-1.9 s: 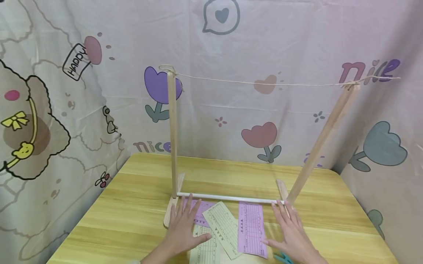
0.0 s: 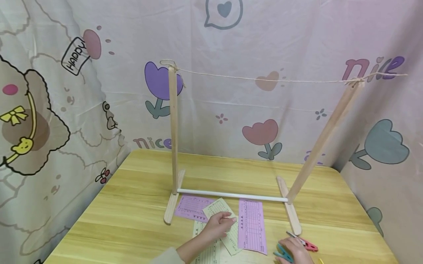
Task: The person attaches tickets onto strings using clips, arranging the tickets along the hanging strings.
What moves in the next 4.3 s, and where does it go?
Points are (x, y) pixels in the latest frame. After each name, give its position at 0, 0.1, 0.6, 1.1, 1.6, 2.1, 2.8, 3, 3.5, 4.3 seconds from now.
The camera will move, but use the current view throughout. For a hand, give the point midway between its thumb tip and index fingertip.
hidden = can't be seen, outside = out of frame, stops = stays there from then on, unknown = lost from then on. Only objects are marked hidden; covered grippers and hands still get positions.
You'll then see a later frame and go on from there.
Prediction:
blue plastic clip: (284, 254) (283, 254) (282, 253) (282, 253) (281, 253) (282, 251) (283, 250) (283, 249) (283, 248) (284, 242)
left hand: (230, 219) (231, 222) (234, 228) (236, 229) (241, 236) (241, 236) (235, 232) (235, 232) (235, 232) (240, 236)
right hand: (273, 254) (273, 255) (272, 255) (271, 254) (270, 253) (273, 251) (274, 252) (274, 252) (274, 251) (278, 238)

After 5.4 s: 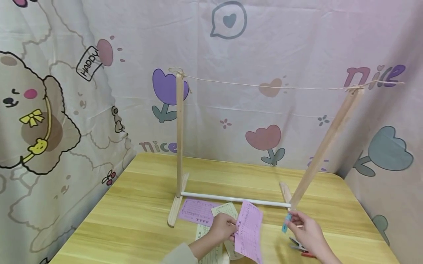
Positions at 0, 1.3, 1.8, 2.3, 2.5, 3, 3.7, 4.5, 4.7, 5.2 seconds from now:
purple paper ticket: (249, 231) (218, 199) (212, 183) (206, 166) (204, 161) (199, 144) (197, 129) (198, 128) stops
blue plastic clip: (286, 223) (275, 192) (268, 180) (261, 159) (257, 151) (238, 121) (224, 76) (206, 70) (205, 71) (202, 76)
left hand: (235, 232) (202, 199) (196, 184) (189, 168) (187, 162) (181, 145) (179, 130) (180, 129) stops
right hand: (285, 220) (274, 191) (269, 180) (262, 158) (258, 149) (238, 119) (223, 71) (204, 66) (203, 66) (201, 68)

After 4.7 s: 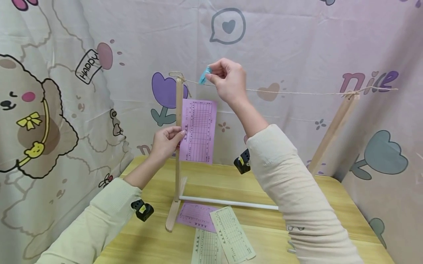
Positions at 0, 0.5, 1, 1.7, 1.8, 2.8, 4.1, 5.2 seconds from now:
purple paper ticket: (198, 131) (198, 129) (198, 125) (199, 122) (199, 122) (200, 115) stops
blue plastic clip: (205, 76) (202, 80) (203, 85) stops
left hand: (180, 131) (179, 129) (179, 124) (180, 121) (180, 122) (172, 128) (188, 162) (192, 194)
right hand: (203, 71) (201, 72) (201, 75) (197, 79) (197, 78) (204, 71) (250, 147) (269, 197)

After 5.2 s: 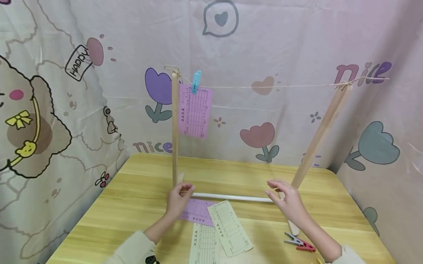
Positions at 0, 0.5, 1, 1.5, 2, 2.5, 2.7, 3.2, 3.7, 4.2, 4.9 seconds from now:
pale yellow paper ticket: (230, 228) (230, 228) (230, 228) (230, 228) (231, 229) (231, 229) (231, 230) (231, 227) (230, 225) (229, 217) (222, 201)
grey plastic clip: (293, 240) (293, 240) (293, 240) (293, 237) (293, 237) (291, 234) (289, 231) (283, 219) (278, 214) (275, 208) (270, 198)
left hand: (189, 189) (193, 200) (198, 208) (204, 210) (207, 214) (207, 214) (208, 213) (211, 212) (213, 208) (213, 200) (207, 189)
right hand: (265, 190) (277, 212) (283, 226) (284, 237) (285, 241) (283, 239) (281, 236) (277, 220) (274, 215) (272, 207) (268, 198)

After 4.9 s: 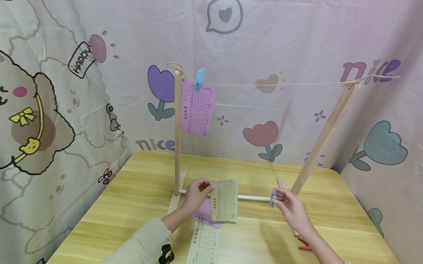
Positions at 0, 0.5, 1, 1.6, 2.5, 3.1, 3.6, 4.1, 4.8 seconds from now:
pale yellow paper ticket: (225, 201) (227, 193) (224, 178) (230, 156) (233, 133) (232, 124) stops
grey plastic clip: (273, 198) (268, 184) (270, 168) (265, 141) (260, 96) (257, 74) (250, 73) (241, 75) (241, 83)
left hand: (210, 188) (211, 178) (207, 162) (213, 140) (215, 110) (215, 100) (216, 96) stops
right hand: (271, 198) (268, 185) (270, 168) (265, 142) (260, 93) (256, 69) (249, 67) (239, 67) (239, 75)

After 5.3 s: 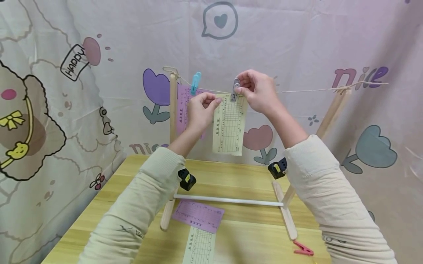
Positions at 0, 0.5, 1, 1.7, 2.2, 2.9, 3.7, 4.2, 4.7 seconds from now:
purple paper ticket: (198, 216) (198, 216) (198, 216) (198, 216) (198, 216) (198, 216) (198, 216) (202, 217) (209, 219)
left hand: (216, 98) (207, 99) (204, 111) (199, 137) (191, 155) (177, 181) (182, 216) (189, 217) (196, 219)
right hand: (232, 83) (233, 83) (249, 83) (259, 127) (264, 149) (274, 182) (292, 226) (294, 246) (293, 253)

